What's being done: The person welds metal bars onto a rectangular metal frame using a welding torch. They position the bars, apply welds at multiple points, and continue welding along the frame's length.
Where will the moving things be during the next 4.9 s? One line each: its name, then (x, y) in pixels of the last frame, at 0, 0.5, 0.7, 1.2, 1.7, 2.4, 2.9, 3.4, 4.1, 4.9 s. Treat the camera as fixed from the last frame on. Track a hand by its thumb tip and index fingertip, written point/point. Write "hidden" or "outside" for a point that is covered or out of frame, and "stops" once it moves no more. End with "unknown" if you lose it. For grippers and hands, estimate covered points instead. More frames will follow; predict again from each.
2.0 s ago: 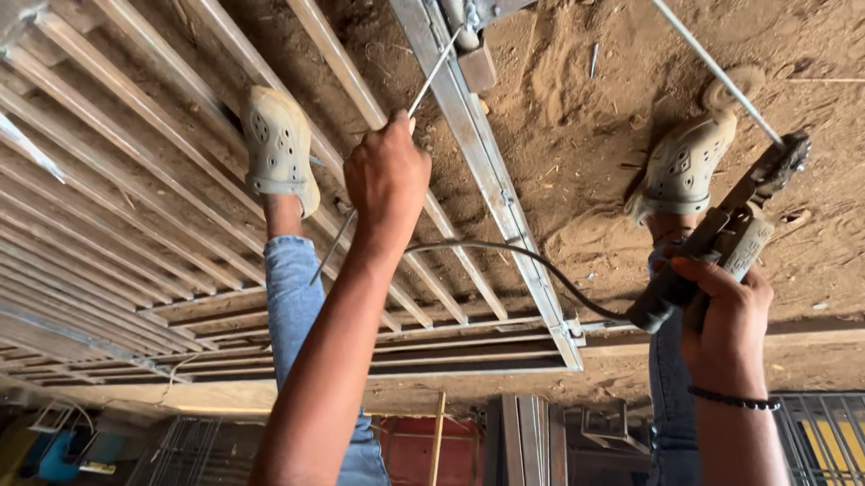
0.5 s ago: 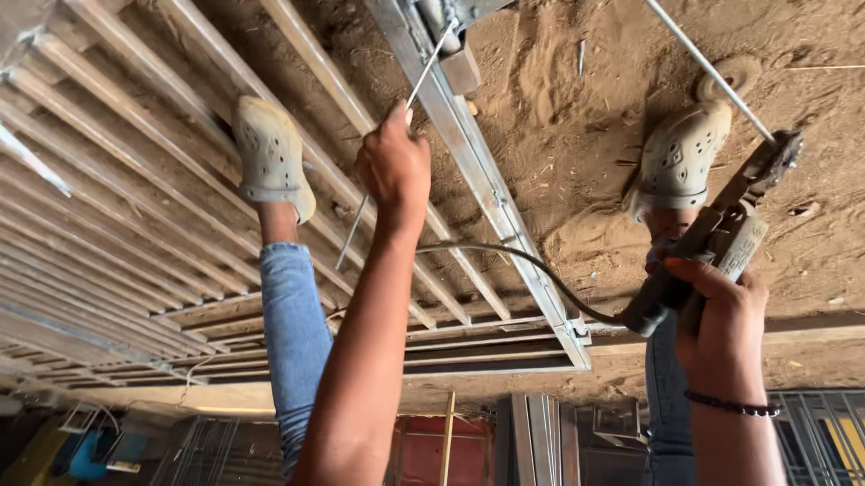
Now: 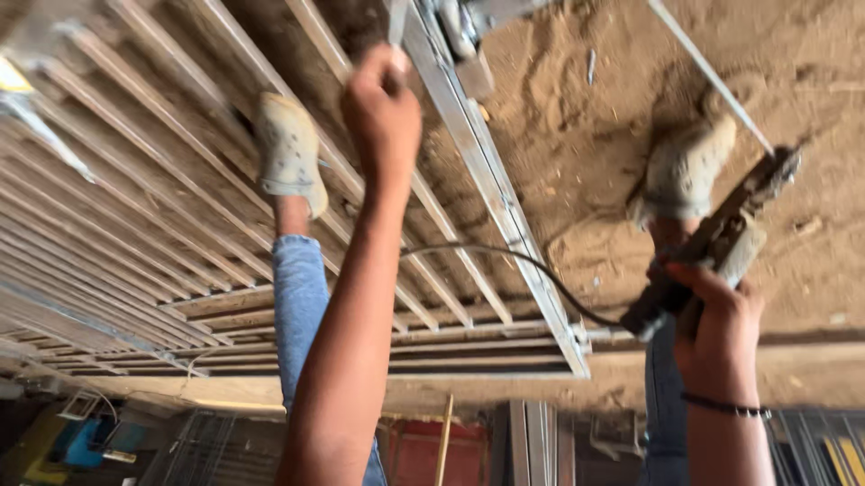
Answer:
welding electrode holder with clamped electrode: (714, 243) (711, 231) (709, 233) (714, 233) (712, 228) (713, 225) (722, 225) (720, 227) (593, 288) (589, 276)
thin loose welding rod: (392, 68) (424, 139) (439, 143) (490, 112) (473, 133) (502, 124) (447, 119) (442, 177) (505, 330) (515, 323)
left hand: (388, 73)/(396, 58) (418, 142)/(422, 118) (442, 136)/(445, 127) (492, 101)/(500, 94) (475, 135)/(483, 126) (499, 98)/(510, 95) (455, 133)/(459, 132) (463, 144)/(468, 173) (517, 294)/(538, 294) (530, 288)/(546, 298)
right hand: (680, 261)/(682, 243) (679, 262)/(679, 244) (677, 261)/(677, 243) (680, 263)/(680, 241) (680, 260)/(677, 241) (682, 258)/(679, 242) (733, 246)/(701, 232) (712, 250)/(687, 236) (537, 305)/(598, 282) (537, 295)/(588, 278)

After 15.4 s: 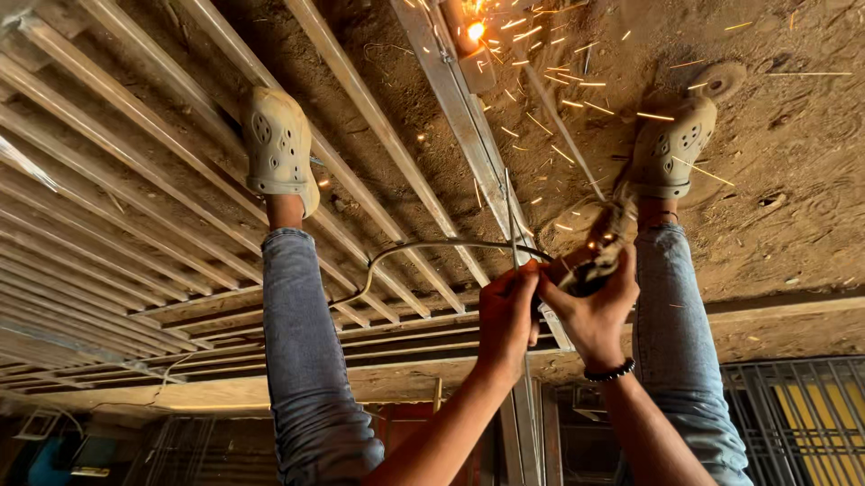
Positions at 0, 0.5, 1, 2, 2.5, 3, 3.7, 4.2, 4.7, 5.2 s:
welding electrode holder with clamped electrode: (599, 252) (561, 329) (521, 294) (509, 278) stops
thin loose welding rod: (519, 294) (507, 336) (485, 317) (476, 306) stops
left hand: (529, 266)/(551, 275) (509, 292)/(535, 310) (481, 295)/(507, 298) (471, 283)/(497, 284) stops
right hand: (544, 273)/(589, 249) (520, 332)/(569, 316) (492, 300)/(534, 291) (479, 288)/(521, 275) stops

